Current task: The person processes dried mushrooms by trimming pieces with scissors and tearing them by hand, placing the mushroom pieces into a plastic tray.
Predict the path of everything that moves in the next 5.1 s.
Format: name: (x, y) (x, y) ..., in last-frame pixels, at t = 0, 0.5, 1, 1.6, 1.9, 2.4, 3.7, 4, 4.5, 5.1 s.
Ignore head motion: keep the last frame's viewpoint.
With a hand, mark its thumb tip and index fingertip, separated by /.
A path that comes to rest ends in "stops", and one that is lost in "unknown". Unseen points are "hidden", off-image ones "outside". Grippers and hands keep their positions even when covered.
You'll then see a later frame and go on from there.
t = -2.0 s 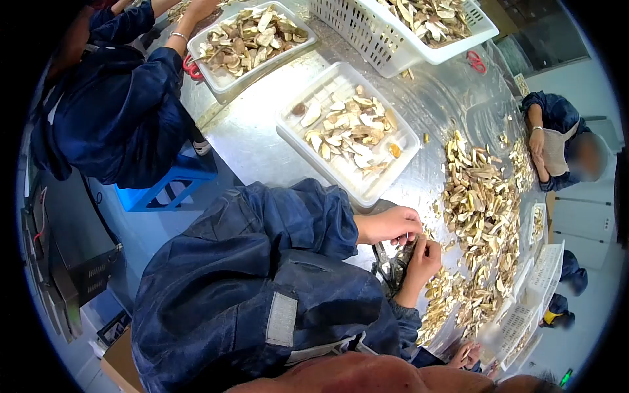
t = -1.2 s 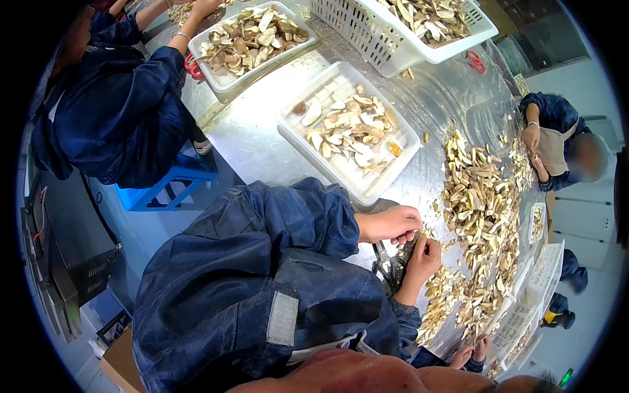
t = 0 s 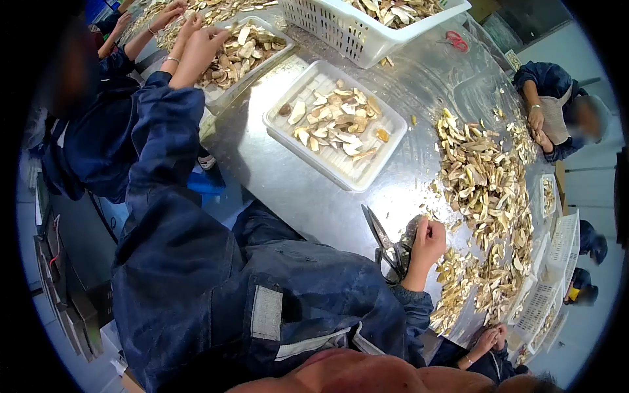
olive-brown dried mushroom slice: hidden (337, 102) (407, 202) hidden hidden hidden hidden hidden hidden hidden
small yellow mushroom piece with brown cap: hidden hidden hidden hidden hidden hidden (417, 220) (421, 229) (417, 230) (401, 215)
left hand: (225, 34)/(225, 36) (324, 106)/(338, 110) (375, 166)/(376, 165) (360, 230)/(364, 225) (361, 229)/(364, 225) (360, 227)/(363, 223) (393, 222)/(395, 217) (420, 229)/(419, 228) (415, 223)/(413, 225) (414, 202)/(418, 210)
right hand: (425, 218)/(424, 227) (426, 219)/(425, 228) (430, 223)/(429, 231) (411, 226)/(415, 221) (451, 260)/(455, 259) (458, 190)/(468, 184) (410, 224)/(412, 226) (417, 236)/(416, 234) (424, 231)/(421, 232) (448, 230)/(452, 230)

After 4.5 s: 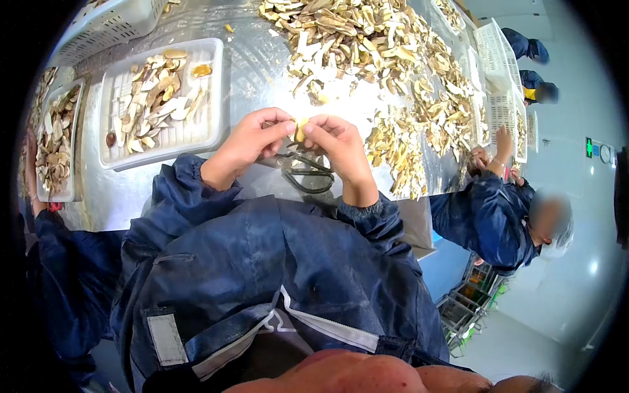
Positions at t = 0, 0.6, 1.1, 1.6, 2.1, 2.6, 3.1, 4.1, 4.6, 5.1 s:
black-handled metal scissors: (295, 165) (295, 165) (295, 165) (295, 165) (295, 165) (291, 164) (333, 159) (316, 166) (321, 173) (317, 164)
small yellow mushroom piece with brown cap: (300, 130) (266, 131) (270, 150) hidden hidden hidden hidden hidden hidden hidden
pale yellow mushroom piece: hidden hidden (298, 131) (238, 93) hidden hidden hidden hidden hidden hidden
thin brown-edged mushroom slice: hidden hidden hidden hidden (323, 119) (288, 91) (288, 105) (289, 121) (291, 120) (269, 119)
left hand: (291, 125)/(293, 127) (270, 108)/(282, 111) (289, 125)/(292, 131) (229, 93)/(231, 94) (272, 112)/(278, 106) (281, 107)/(290, 98) (282, 110)/(286, 106) (289, 121)/(290, 120) (289, 120)/(296, 118) (269, 105)/(272, 103)
right hand: (307, 127)/(305, 129) (339, 103)/(344, 100) (308, 123)/(302, 121) (336, 108)/(341, 102) (321, 126)/(327, 125) (310, 178)/(308, 159) (330, 181)/(344, 152) (304, 176)/(316, 156) (315, 189)/(324, 170) (324, 177)/(333, 159)

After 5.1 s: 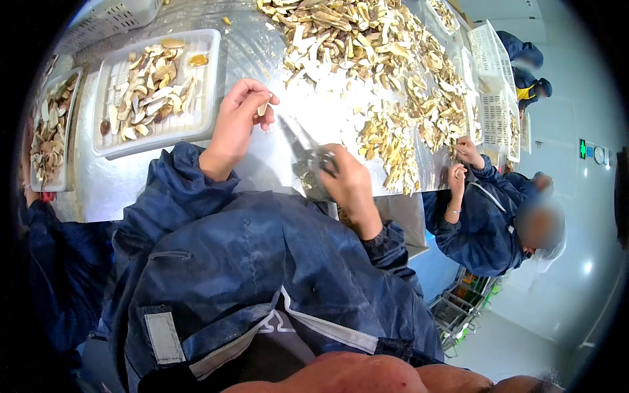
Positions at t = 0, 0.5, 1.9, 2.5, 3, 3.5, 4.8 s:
black-handled metal scissors: (310, 154) (294, 148) stops
left hand: (264, 93)/(267, 92) (267, 95)/(272, 92) (263, 89)/(274, 99) (260, 85)/(279, 87) (267, 94)/(280, 94) (255, 87)/(270, 91) (269, 91)/(277, 100)
right hand: (317, 168)/(326, 149) (315, 82)/(326, 78) (313, 76)/(312, 66) (315, 74)/(321, 75) (317, 86)/(317, 85) (292, 86)/(308, 91) (294, 101)/(285, 81)

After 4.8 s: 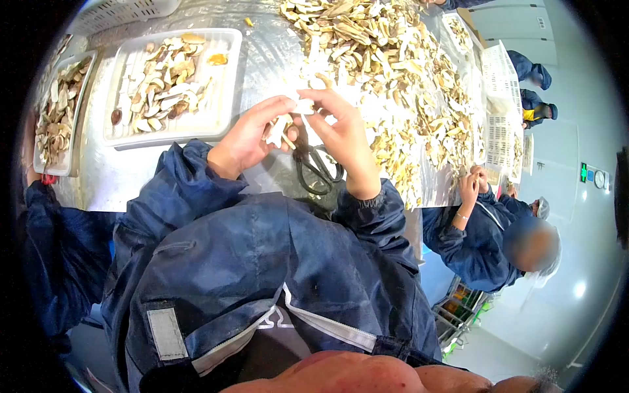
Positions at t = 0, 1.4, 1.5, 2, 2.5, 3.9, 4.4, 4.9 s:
black-handled metal scissors: (310, 159) (307, 148) (306, 150) (298, 150) stops
bunch of white mushroom slices: (279, 131) (273, 125) (273, 125) (256, 122) hidden hidden hidden hidden
small white mushroom piece: (304, 105) (288, 104) (288, 105) hidden hidden hidden hidden hidden
left hand: (289, 100)/(296, 110) (280, 99)/(283, 101) (280, 98)/(282, 102) (257, 92)/(261, 93) (209, 60)/(198, 43) (288, 107)/(294, 109) (280, 97)/(279, 112) (284, 103)/(291, 104)
right hand: (313, 114)/(306, 92) (291, 157)/(304, 138) (291, 155)/(302, 138) (295, 161)/(308, 144) (322, 122)/(331, 121) (333, 101)/(329, 103) (335, 88)/(340, 88) (327, 105)/(323, 99)

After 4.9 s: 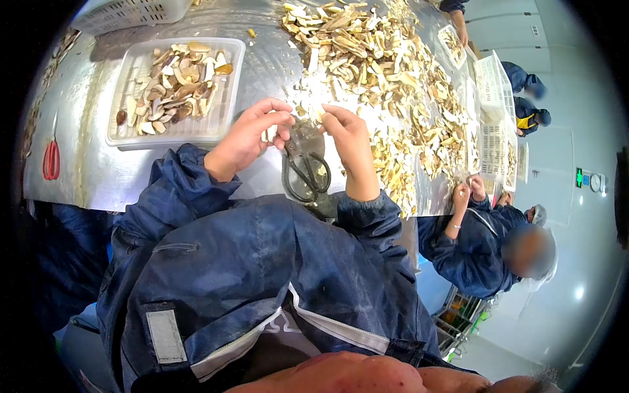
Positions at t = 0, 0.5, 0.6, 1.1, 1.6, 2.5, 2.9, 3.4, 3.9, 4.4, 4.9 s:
small cream mushroom slice: (316, 112) (299, 117) (298, 117) (299, 121) (301, 131) hidden hidden hidden hidden hidden hidden
white mushroom slice: hidden hidden hidden hidden hidden hidden hidden hidden (286, 104) (279, 111) (277, 123)
left hand: (285, 112)/(290, 112) (289, 117)/(289, 121) (290, 120)/(288, 121) (292, 126)/(292, 121) (297, 135)/(300, 126) (282, 121)/(292, 106) (278, 112)/(283, 111) (269, 101)/(282, 106) (284, 106)/(290, 103) (284, 111)/(290, 109) (272, 103)/(279, 113)
right hand: (325, 115)/(321, 109) (315, 116)/(311, 111) (306, 120)/(306, 114) (311, 122)/(308, 122) (310, 125)/(308, 125) (312, 104)/(317, 106) (317, 105)/(322, 107) (309, 68)/(322, 71) (295, 112)/(295, 111) (290, 124)/(292, 126) (339, 98)/(348, 95)

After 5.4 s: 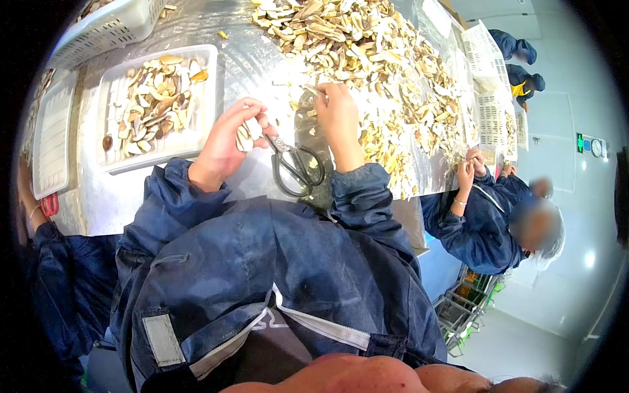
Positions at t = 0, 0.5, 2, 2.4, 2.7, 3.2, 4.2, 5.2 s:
long yellow mushroom slice: hidden hidden hidden hidden hidden hidden (298, 107) (329, 145)
left hand: (254, 109)/(263, 109) (254, 103)/(268, 100) (262, 109)/(275, 102) (259, 109)/(264, 101) (266, 116)/(266, 106) (261, 114)/(261, 104) (287, 108)/(297, 104) (272, 106)/(274, 109)
right hand: (317, 95)/(323, 87) (290, 109)/(292, 100) (298, 112)/(298, 110) (289, 122)/(292, 112) (281, 126)/(280, 126) (287, 128)/(284, 137) (314, 115)/(307, 121) (315, 90)/(320, 78)

